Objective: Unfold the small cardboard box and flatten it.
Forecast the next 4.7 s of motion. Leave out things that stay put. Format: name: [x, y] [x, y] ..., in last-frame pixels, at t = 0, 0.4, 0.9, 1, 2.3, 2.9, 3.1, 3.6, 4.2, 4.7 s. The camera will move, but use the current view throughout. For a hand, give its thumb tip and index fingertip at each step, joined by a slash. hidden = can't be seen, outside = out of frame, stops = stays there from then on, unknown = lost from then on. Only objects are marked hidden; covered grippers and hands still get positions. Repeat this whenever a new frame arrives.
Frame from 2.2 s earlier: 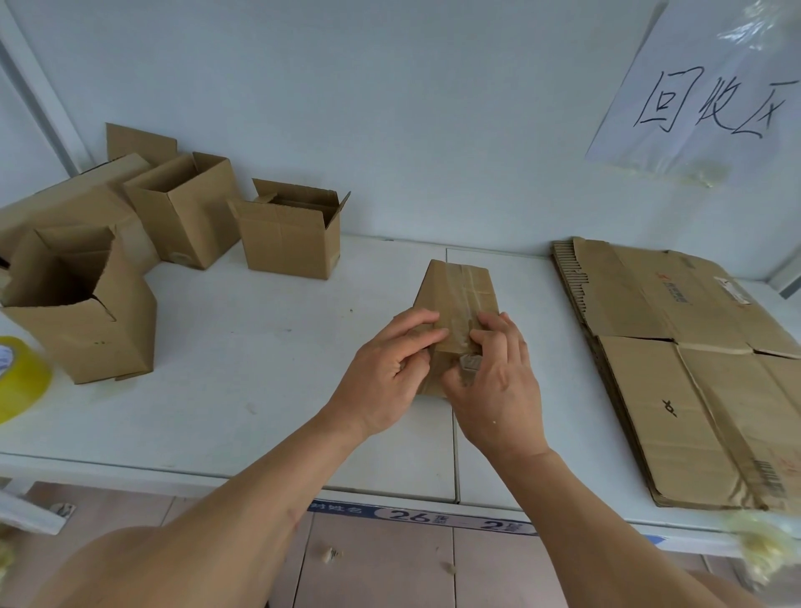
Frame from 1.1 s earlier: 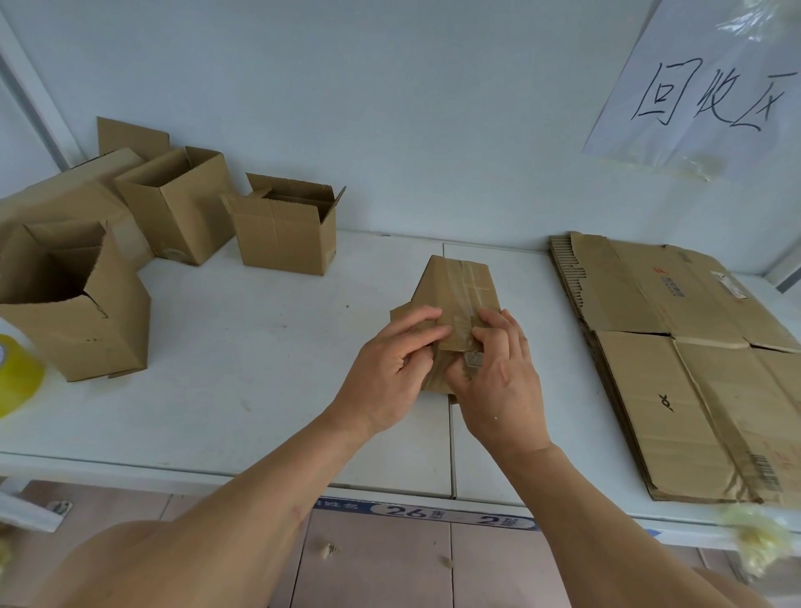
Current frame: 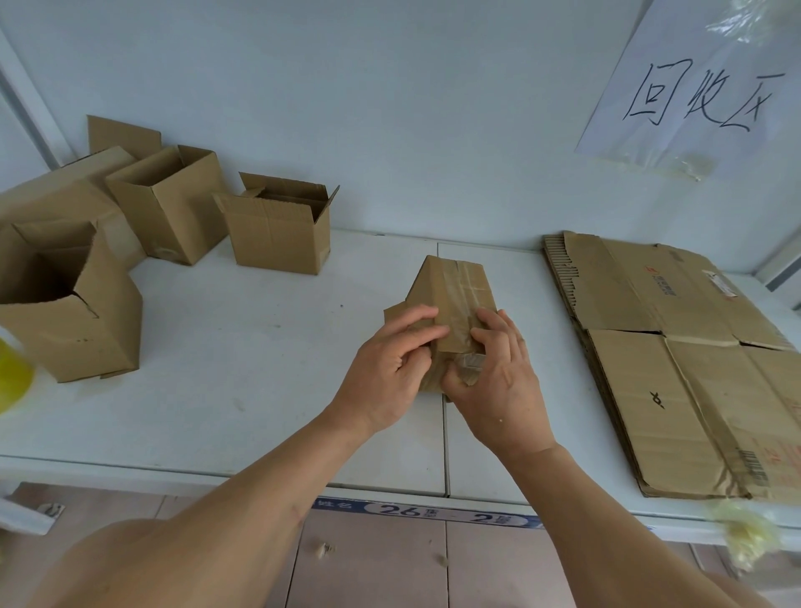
small taped cardboard box: [449, 317] [450, 316] [448, 318] [444, 324] [466, 322] [445, 342] [440, 340] [429, 346] [456, 339] [461, 342]
left hand: [422, 346]/[446, 331] [424, 347]/[448, 332] [424, 340]/[444, 326] [426, 326]/[430, 299] [427, 371]/[442, 314] [435, 296]/[448, 285] [419, 304]/[436, 298] [456, 340]/[428, 259] [481, 371]/[448, 257] [490, 374]/[456, 261]
right hand: [451, 368]/[473, 340] [453, 364]/[473, 343] [457, 367]/[471, 343] [452, 368]/[463, 341] [489, 341]/[475, 307] [470, 323]/[455, 309] [447, 376]/[435, 330] [475, 306]/[463, 303] [468, 306]/[472, 282] [481, 300]/[485, 291]

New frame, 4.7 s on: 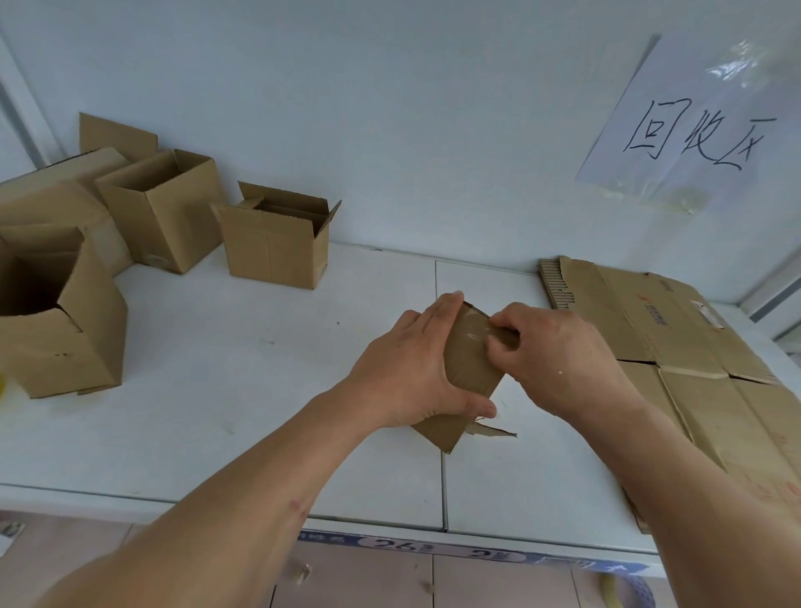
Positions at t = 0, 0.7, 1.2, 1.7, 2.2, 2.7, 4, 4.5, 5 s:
small taped cardboard box: [466, 371] [469, 373] [474, 374] [477, 377] [481, 380] [488, 382] [449, 379] [436, 371] [433, 366]
left hand: [496, 407]/[463, 288] [502, 411]/[464, 290] [509, 412]/[457, 293] [514, 415]/[457, 295] [521, 420]/[461, 299] [530, 423]/[467, 299] [448, 346]/[438, 319] [408, 340]/[419, 334] [408, 350]/[416, 352]
right hand: [488, 330]/[491, 320] [479, 334]/[498, 328] [491, 324]/[505, 329] [489, 322]/[511, 328] [484, 324]/[516, 332] [498, 322]/[523, 335] [491, 333]/[465, 324] [451, 354]/[433, 333] [446, 357]/[429, 340]

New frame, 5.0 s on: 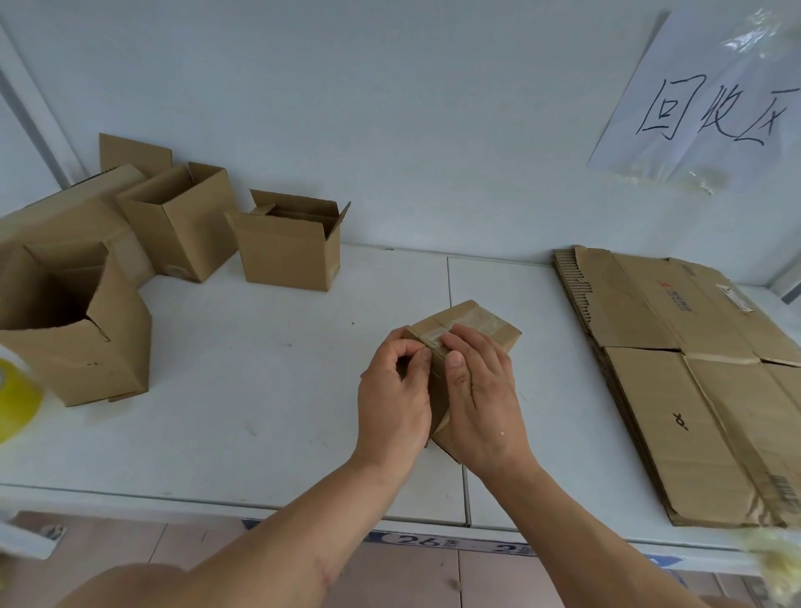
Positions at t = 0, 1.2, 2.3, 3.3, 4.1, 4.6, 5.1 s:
strip of clear packing tape: hidden hidden hidden hidden [445, 342] [445, 343] [433, 354]
left hand: [422, 346]/[430, 347] [442, 407]/[436, 351] [423, 390]/[432, 359] [427, 395]/[433, 357] [422, 395]/[414, 399] [414, 396]/[404, 401] [423, 376]/[416, 368]
right hand: [460, 352]/[443, 336] [459, 395]/[440, 352] [451, 400]/[440, 351] [453, 400]/[440, 351] [455, 402]/[440, 351] [433, 397]/[423, 364] [430, 381]/[425, 383]

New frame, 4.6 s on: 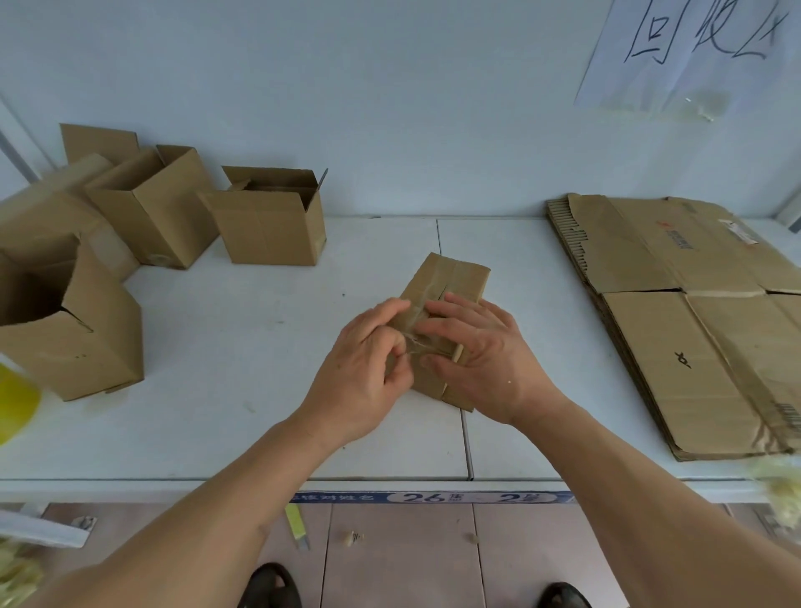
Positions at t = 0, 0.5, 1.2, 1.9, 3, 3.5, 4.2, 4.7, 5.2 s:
small taped cardboard box: [438, 326] [432, 323] [434, 325] [438, 323] [449, 329] [446, 355] [441, 354] [442, 359] [452, 356]
strip of clear packing tape: [432, 301] [420, 313] [428, 317] [423, 316] [458, 291] [464, 303] [466, 299] [467, 300] [498, 312]
left hand: [405, 358]/[395, 363] [410, 336]/[404, 329] [454, 364]/[407, 300] [428, 352]/[420, 334] [470, 364]/[416, 349] [424, 383]/[390, 355] [403, 368]/[409, 348] [421, 358]/[409, 354] [447, 350]/[411, 347]
right hand: [424, 356]/[413, 325] [420, 340]/[415, 344] [446, 315]/[442, 323] [432, 336]/[419, 337] [490, 273]/[476, 273] [492, 279]/[487, 279] [501, 283]/[503, 267] [466, 300]/[477, 298] [503, 295]/[497, 339]

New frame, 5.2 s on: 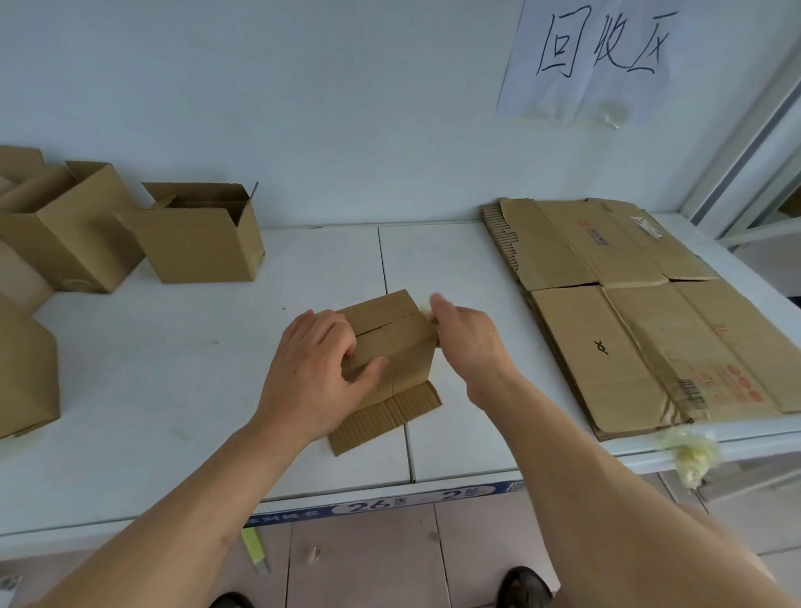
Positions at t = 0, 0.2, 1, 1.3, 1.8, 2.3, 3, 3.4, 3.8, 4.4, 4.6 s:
small taped cardboard box: [386, 364] [386, 364] [469, 392] [530, 414] [552, 416] [550, 409] [493, 361] [466, 367] [484, 346] [453, 362] [434, 357]
strip of clear packing tape: [429, 317] [429, 313] [615, 376] [719, 443] [681, 449] [682, 440] [693, 447] stops
left hand: [380, 359]/[345, 358] [386, 363]/[347, 360] [470, 394]/[427, 378] [534, 421]/[494, 402] [553, 421]/[508, 396] [542, 410]/[511, 386] [478, 321]/[463, 346] [481, 278]/[476, 273] [453, 306]/[448, 304] [432, 345]/[410, 319] [371, 314]/[392, 322]
right hand: [434, 300]/[432, 343] [434, 294]/[430, 306] [645, 361]/[627, 368] [765, 427]/[776, 413] [664, 440]/[687, 436] [668, 430]/[697, 435] [477, 397]/[520, 333] [496, 357]/[495, 323] [562, 301]/[512, 300] [452, 333]/[481, 320] [451, 365]/[452, 326]

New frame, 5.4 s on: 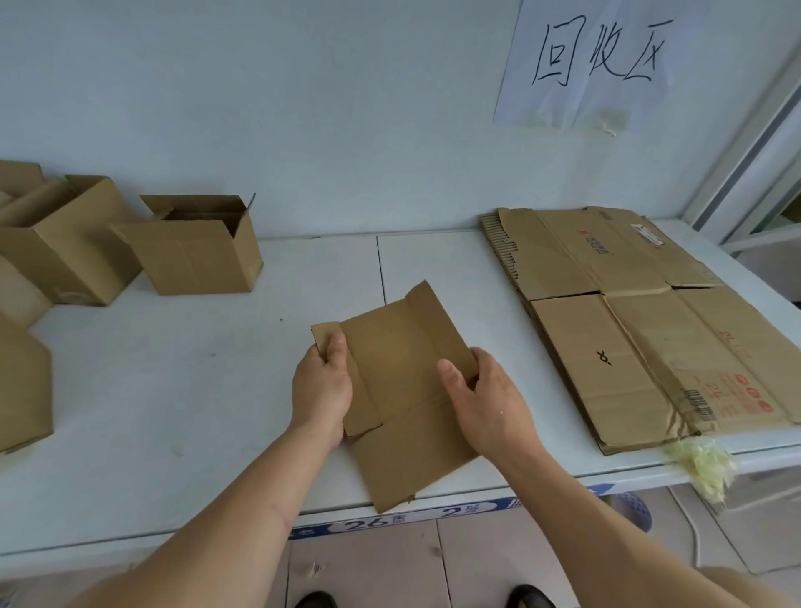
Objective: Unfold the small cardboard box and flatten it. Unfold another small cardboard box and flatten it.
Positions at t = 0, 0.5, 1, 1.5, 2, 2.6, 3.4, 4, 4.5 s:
small taped cardboard box: [398, 395] [396, 411] [408, 408] [402, 403] [445, 374] [585, 283] [622, 266] stops
small open cardboard box: [194, 247] [194, 247] [194, 247] [194, 247] [194, 247] [194, 247] [194, 247] [220, 248] [283, 277]
left hand: [333, 330]/[344, 359] [379, 345]/[362, 318] [430, 349]/[380, 322] [379, 365]/[333, 348] [399, 334]/[382, 327] [573, 241]/[561, 256] [413, 267]/[403, 283] [158, 265]/[135, 259] [210, 272]/[222, 271]
right hand: [444, 358]/[468, 348] [424, 372]/[441, 342] [387, 426]/[418, 376] [421, 394]/[471, 387] [518, 337]/[526, 356] [670, 242]/[666, 262] [503, 250]/[509, 261] [216, 240]/[220, 222] [292, 250]/[304, 270]

